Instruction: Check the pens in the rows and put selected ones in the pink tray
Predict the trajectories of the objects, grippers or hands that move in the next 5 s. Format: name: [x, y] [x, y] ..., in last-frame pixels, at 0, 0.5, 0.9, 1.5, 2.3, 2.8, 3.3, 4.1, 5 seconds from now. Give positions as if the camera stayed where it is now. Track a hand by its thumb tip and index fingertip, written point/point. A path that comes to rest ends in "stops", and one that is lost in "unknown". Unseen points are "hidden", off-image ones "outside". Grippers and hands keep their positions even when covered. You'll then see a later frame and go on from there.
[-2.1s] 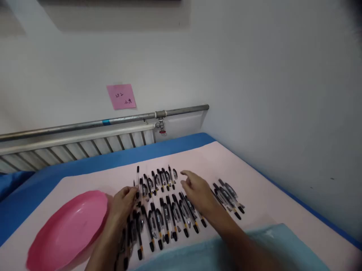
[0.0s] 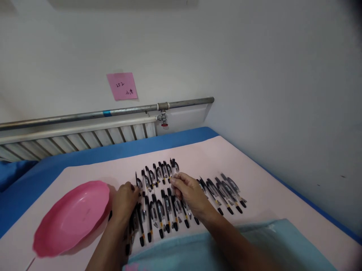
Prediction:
clear pen barrel with black grip: [173, 175] [172, 175] [172, 175] [174, 174] [161, 192] [163, 192] stops
thin black ink refill: [136, 181] [137, 182] [134, 183] [132, 172] [143, 166] [143, 166] [144, 165] [149, 165] [146, 166]
left hand: [136, 186]/[134, 190] [135, 186]/[132, 190] [136, 186]/[133, 188] [134, 173]/[134, 178] [144, 172]/[144, 167] [146, 172]/[145, 167] [147, 171]/[145, 167] [151, 170]/[149, 169] [147, 170]/[145, 167]
right hand: [172, 178]/[175, 185] [171, 179]/[174, 185] [170, 180]/[172, 185] [170, 181]/[172, 186] [164, 199]/[166, 203] [167, 198]/[169, 201] stops

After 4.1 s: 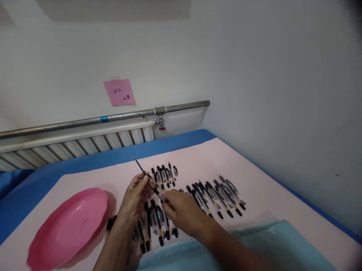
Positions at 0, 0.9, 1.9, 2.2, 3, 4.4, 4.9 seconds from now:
clear pen barrel with black grip: [162, 198] [162, 198] [163, 191] [167, 190] [166, 192] [165, 195] [159, 200]
left hand: [149, 176]/[146, 174] [145, 176]/[143, 173] [151, 177]/[153, 175] [129, 178]/[129, 178] [130, 189]/[132, 186] [133, 189]/[136, 189] [143, 177]/[144, 174]
right hand: [166, 203]/[168, 206] [166, 203]/[168, 206] [167, 197]/[168, 201] [166, 193]/[168, 197] [166, 195]/[167, 199] [165, 197]/[165, 200] [165, 205]/[167, 209]

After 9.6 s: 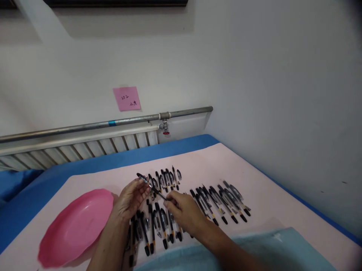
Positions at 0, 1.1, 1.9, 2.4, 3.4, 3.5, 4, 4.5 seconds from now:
clear pen barrel with black grip: [161, 196] [114, 184] [86, 229] stops
clear pen cap with black clip: [142, 178] [107, 167] [92, 208] stops
clear pen barrel with black grip: hidden [146, 190] [146, 190] [146, 190] [182, 185] [182, 184] [181, 186] [180, 187]
left hand: [143, 180]/[144, 177] [114, 173]/[112, 170] [129, 185]/[128, 184] [144, 196]/[142, 199] [148, 191]/[150, 188] [146, 191]/[148, 190] [147, 190]/[148, 188] [147, 191]/[146, 192]
right hand: [166, 202]/[167, 207] [163, 198]/[162, 197] [166, 199]/[164, 200] [167, 199]/[164, 199] [177, 183]/[177, 187] [176, 183]/[176, 187] [175, 184]/[175, 188] [174, 185]/[174, 189]

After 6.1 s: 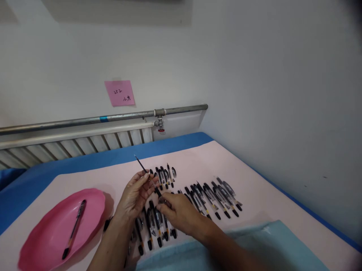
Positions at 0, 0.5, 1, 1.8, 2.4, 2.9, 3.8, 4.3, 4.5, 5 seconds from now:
clear pen barrel with black grip: [165, 200] [165, 200] [166, 201] [171, 195] [169, 196] [168, 196] [165, 198] [164, 194] [164, 193] [161, 189]
left hand: [148, 175]/[147, 171] [149, 176]/[147, 172] [150, 175]/[148, 172] [133, 179]/[133, 178] [144, 194]/[146, 195] [140, 187]/[141, 183] [154, 180]/[155, 176] [158, 182]/[157, 181] [156, 180]/[155, 180] [146, 176]/[147, 175]
right hand: [161, 204]/[163, 209] [161, 203]/[162, 208] [161, 203]/[163, 206] [164, 194]/[170, 200] [163, 196]/[168, 203] [164, 196]/[169, 203] [162, 201]/[163, 204] [165, 198]/[165, 201] [162, 198]/[163, 200] [165, 196]/[166, 194]

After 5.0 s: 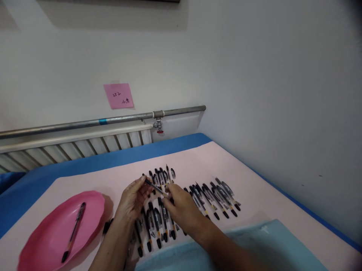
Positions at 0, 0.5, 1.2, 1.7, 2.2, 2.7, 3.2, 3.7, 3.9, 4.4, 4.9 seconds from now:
clear pen barrel with black grip: [160, 190] [159, 188] [159, 189] [157, 194] [161, 192] [157, 195] [155, 193] [158, 194] [102, 189] [89, 213] [77, 234]
clear pen cap with black clip: hidden hidden hidden hidden [136, 187] [139, 174] [141, 175] [151, 180] [104, 167] [94, 190] [85, 211]
left hand: [145, 178]/[146, 177] [144, 177]/[144, 176] [142, 178]/[143, 175] [145, 176]/[145, 177] [136, 191]/[135, 190] [137, 177]/[139, 176] [140, 178]/[140, 174] [153, 179]/[151, 178] [110, 173]/[108, 170] [103, 195]/[98, 198] [145, 191]/[143, 192]
right hand: [164, 197]/[165, 195] [165, 193]/[164, 196] [164, 195]/[164, 193] [161, 200]/[163, 205] [163, 196]/[163, 199] [161, 201]/[160, 205] [162, 200]/[161, 205] [159, 199]/[157, 198] [157, 197]/[157, 197] [162, 195]/[160, 195] [165, 194]/[162, 193]

